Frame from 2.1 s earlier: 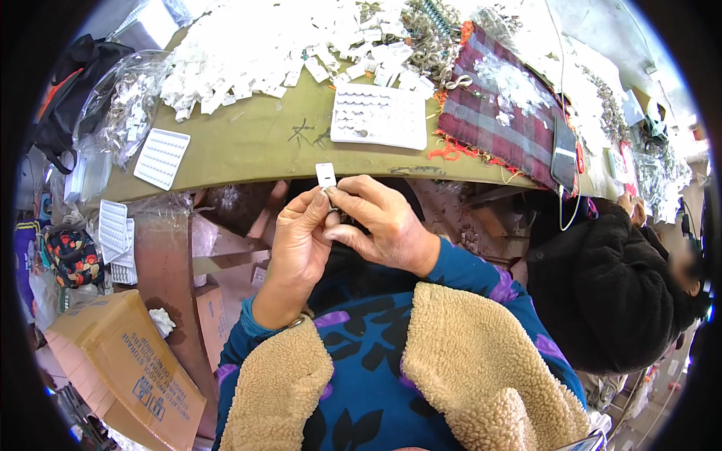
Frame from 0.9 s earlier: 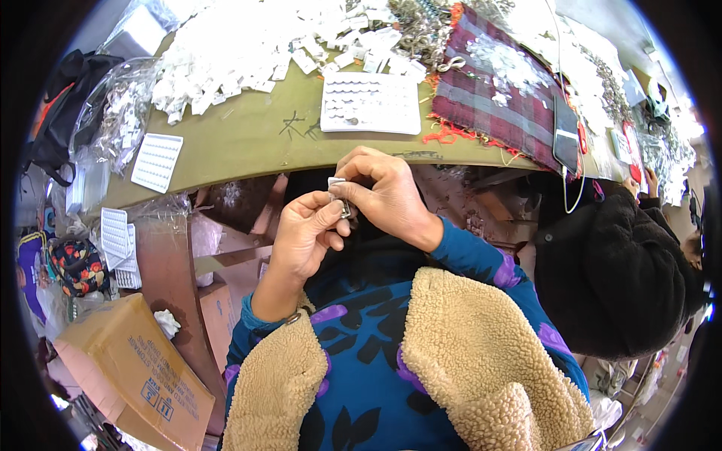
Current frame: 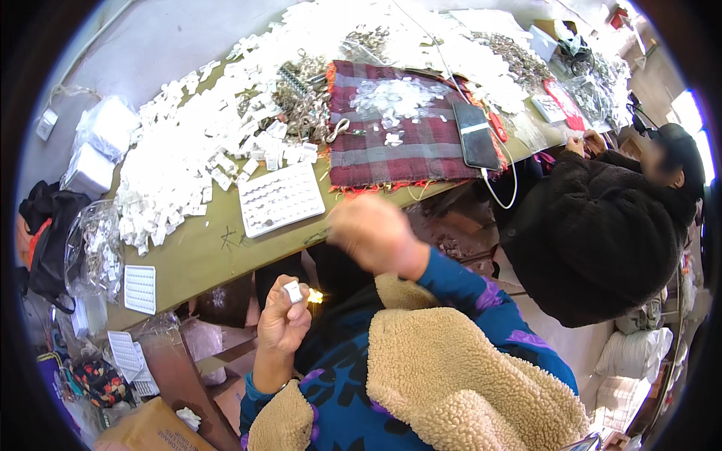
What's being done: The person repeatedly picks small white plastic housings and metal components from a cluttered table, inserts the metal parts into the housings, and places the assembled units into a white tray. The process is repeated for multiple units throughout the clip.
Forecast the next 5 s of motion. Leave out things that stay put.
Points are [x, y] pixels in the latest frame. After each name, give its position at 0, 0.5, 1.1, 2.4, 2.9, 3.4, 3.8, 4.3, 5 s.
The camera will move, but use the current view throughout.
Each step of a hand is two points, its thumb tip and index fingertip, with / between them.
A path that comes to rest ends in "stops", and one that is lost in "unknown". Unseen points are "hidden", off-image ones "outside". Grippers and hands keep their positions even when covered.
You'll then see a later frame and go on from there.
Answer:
white plastic housing with wire bundle: [293, 292] [303, 290] [298, 285] [299, 299] [290, 303] [291, 297] [292, 296] [301, 312] [277, 314]
small circuit board with coiled wire: [337, 130] [337, 130] [337, 130] [337, 130] [337, 130] [337, 130] [337, 130] [342, 127] [293, 305]
small clear plastic tab: hidden [371, 123] [369, 135] hidden hidden [295, 291] [294, 292] hidden hidden
left hand: [278, 289]/[289, 279] [289, 285]/[302, 278] [284, 282]/[295, 272] [290, 290]/[299, 286] [277, 295]/[288, 291] [279, 295]/[289, 285] [279, 292]/[290, 284] [286, 291]/[300, 301] [297, 310]/[296, 308]
right hand: [338, 236]/[338, 228] [375, 127]/[374, 125] [372, 132]/[369, 129] [308, 294]/[271, 289] [306, 301]/[268, 292] [302, 291]/[298, 286] [301, 287]/[299, 283] [358, 137]/[359, 129] [318, 304]/[295, 302]

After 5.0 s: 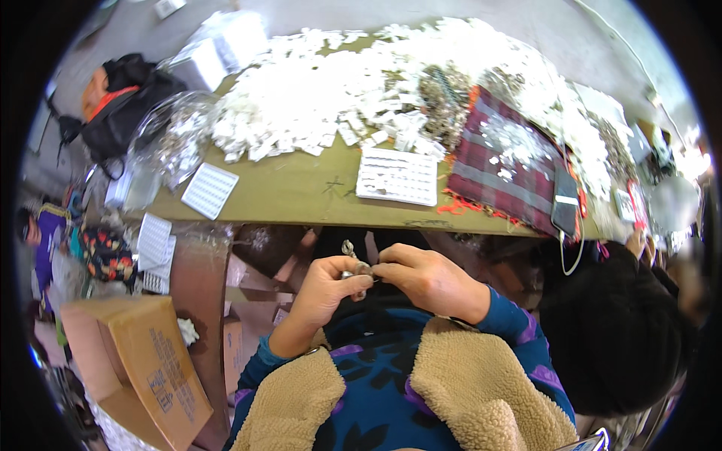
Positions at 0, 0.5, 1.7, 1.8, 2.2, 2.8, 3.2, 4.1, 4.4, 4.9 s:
white plastic housing with wire bundle: [347, 274] [358, 272] [356, 259] [338, 225] [328, 159] [318, 90] [325, 142] [349, 290] [340, 296] [353, 285]
white plastic hinged housing: hidden hidden hidden hidden hidden hidden hidden [372, 266] [360, 277] [364, 273]
small circuit board with coiled wire: [372, 272] [384, 266] [414, 232] [454, 203] [459, 195] [456, 201] [453, 202] [387, 264] [367, 268] [364, 261]
left hand: [369, 278]/[368, 277] [378, 274]/[378, 270] [375, 249]/[376, 260] [360, 218]/[361, 227] [336, 125]/[334, 117] [337, 96]/[330, 87] [338, 142]/[340, 137] [366, 287]/[359, 284] [360, 289]/[346, 285] [368, 285]/[374, 281]
right hand: [394, 281]/[378, 269] [389, 264]/[384, 256] [425, 228]/[425, 220] [458, 206]/[458, 200] [462, 200]/[465, 196] [454, 209]/[460, 205] [452, 209]/[457, 205] [394, 264]/[391, 261] [371, 269]/[368, 267] [370, 260]/[369, 259]

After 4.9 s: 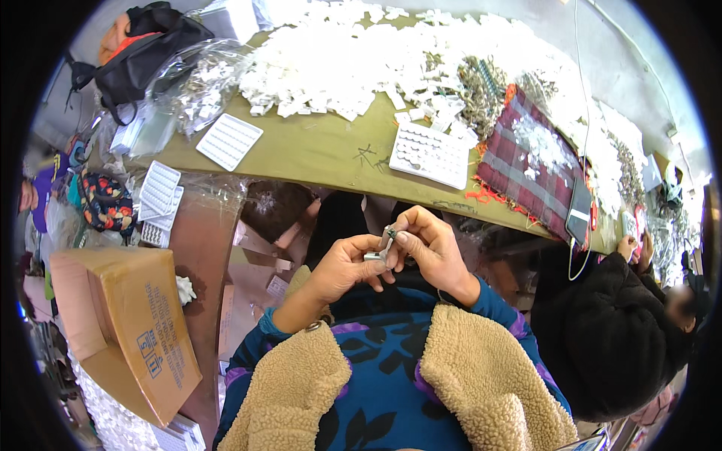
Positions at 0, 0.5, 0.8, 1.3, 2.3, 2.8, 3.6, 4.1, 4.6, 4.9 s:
white plastic housing with wire bundle: [372, 257] [370, 241] [357, 225] [358, 232] [363, 231] [360, 236] [359, 235] [360, 237] [361, 238] [369, 241]
white plastic hinged housing: [386, 246] [382, 238] [368, 216] [373, 222] [376, 220] [373, 229] [373, 228] [378, 236] [381, 225] [391, 223]
left hand: [389, 258]/[394, 256] [384, 248]/[387, 240] [367, 224]/[372, 214] [369, 229]/[375, 217] [378, 227]/[381, 218] [383, 235]/[377, 226] [384, 235]/[376, 228] [391, 244]/[382, 232] [375, 228]/[389, 220] [390, 240]/[394, 229]
right hand: [397, 233]/[395, 232] [397, 225]/[396, 223] [406, 224]/[401, 224] [390, 235]/[391, 233] [392, 242]/[392, 227] [398, 243]/[401, 236] [397, 246]/[396, 239] [398, 241]/[401, 239] [409, 240]/[409, 226] [398, 236]/[404, 228]

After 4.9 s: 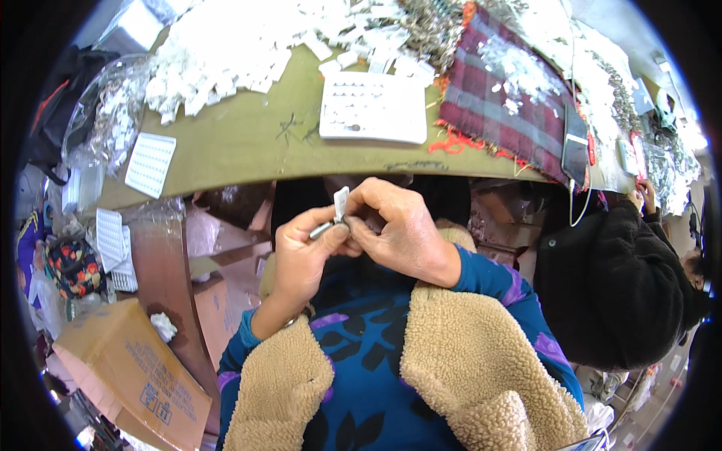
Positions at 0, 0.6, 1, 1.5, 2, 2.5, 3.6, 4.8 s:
white plastic housing with wire bundle: [320, 231] [332, 199] [323, 194] [327, 204] [317, 204] [307, 203] [320, 208] hidden
white plastic hinged housing: [341, 205] [359, 189] [347, 183] [345, 181] [351, 202] [324, 172] [343, 185] [317, 183]
small circuit board with coiled wire: [350, 222] [368, 213] [358, 206] [354, 201] [358, 221] hidden [350, 203] hidden
silver button cell batteries: hidden [368, 135] [348, 128] [352, 188] [353, 212] hidden [347, 192] hidden
left hand: [344, 225]/[348, 208] [347, 195]/[364, 185] [334, 187]/[354, 179] [333, 193]/[350, 181] [335, 209]/[351, 201] [324, 190]/[334, 183] [331, 196]/[346, 184] [314, 197]/[326, 188]
right hand: [351, 221]/[356, 210] [376, 136]/[373, 119] [382, 145]/[355, 126] [370, 198]/[364, 183] [367, 214]/[358, 194] [354, 218]/[334, 186] [363, 197]/[364, 187] [351, 225]/[330, 203]

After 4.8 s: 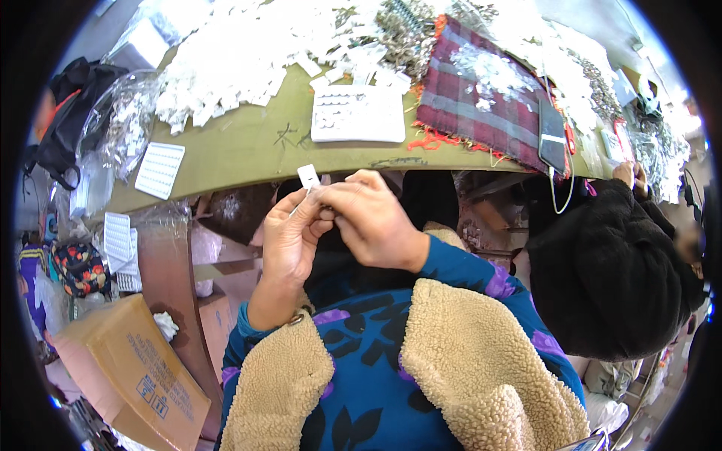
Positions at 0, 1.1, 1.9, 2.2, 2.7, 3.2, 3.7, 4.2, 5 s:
white plastic housing with wire bundle: hidden hidden [360, 218] [356, 216] hidden hidden hidden hidden [332, 215]
white plastic hinged housing: [310, 180] [347, 210] [379, 202] [374, 197] [362, 199] [357, 202] [371, 210] [363, 201] [356, 211]
small clear plastic tab: hidden hidden hidden hidden hidden hidden [461, 92] [459, 102] [363, 206]
left hand: [308, 194]/[318, 186] [332, 199]/[340, 206] [361, 187]/[373, 202] [354, 186]/[371, 194] [361, 198]/[372, 197] [344, 191]/[363, 189] [359, 198]/[375, 201] [348, 194]/[365, 192] [339, 203]/[354, 196]
right hand: [341, 217]/[321, 194] [349, 219]/[367, 215] [373, 206]/[385, 199] [369, 205]/[376, 190] [367, 208]/[370, 198] [437, 150]/[439, 140] [472, 96]/[466, 97] [461, 107]/[463, 102] [370, 209]/[372, 201]

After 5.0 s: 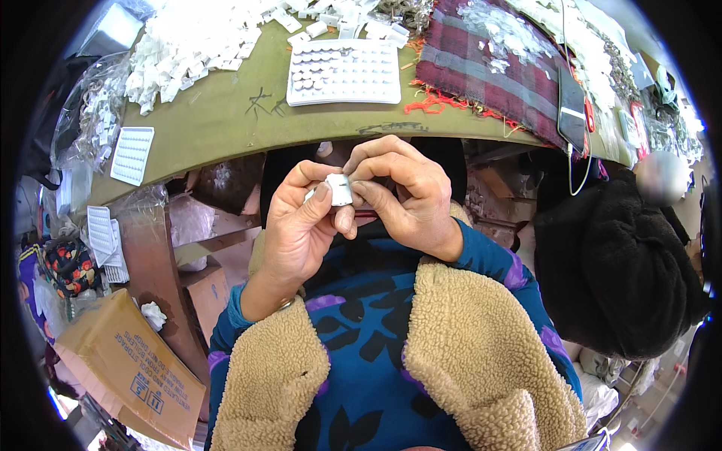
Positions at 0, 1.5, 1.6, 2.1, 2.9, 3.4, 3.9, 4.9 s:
white plastic hinged housing: [340, 189] [280, 193] [282, 191] [299, 215] [322, 220] [315, 200] [317, 197] [318, 208]
white plastic hinged housing: hidden hidden hidden [322, 169] [345, 218] [332, 188] [330, 180] [311, 165]
small circuit board with coiled wire: hidden hidden hidden hidden hidden hidden outside [329, 190]
left hand: [318, 180]/[337, 171] [280, 163]/[282, 172] [286, 167]/[287, 170] [294, 178]/[318, 174] [329, 233]/[353, 222] [322, 201]/[333, 192] [326, 191]/[333, 180] [305, 183]/[313, 170]
right hand: [357, 186]/[359, 178] [330, 30]/[326, 33] [329, 30]/[322, 28] [322, 189]/[307, 160] [343, 180]/[333, 166] outside outside [338, 195]/[328, 181]

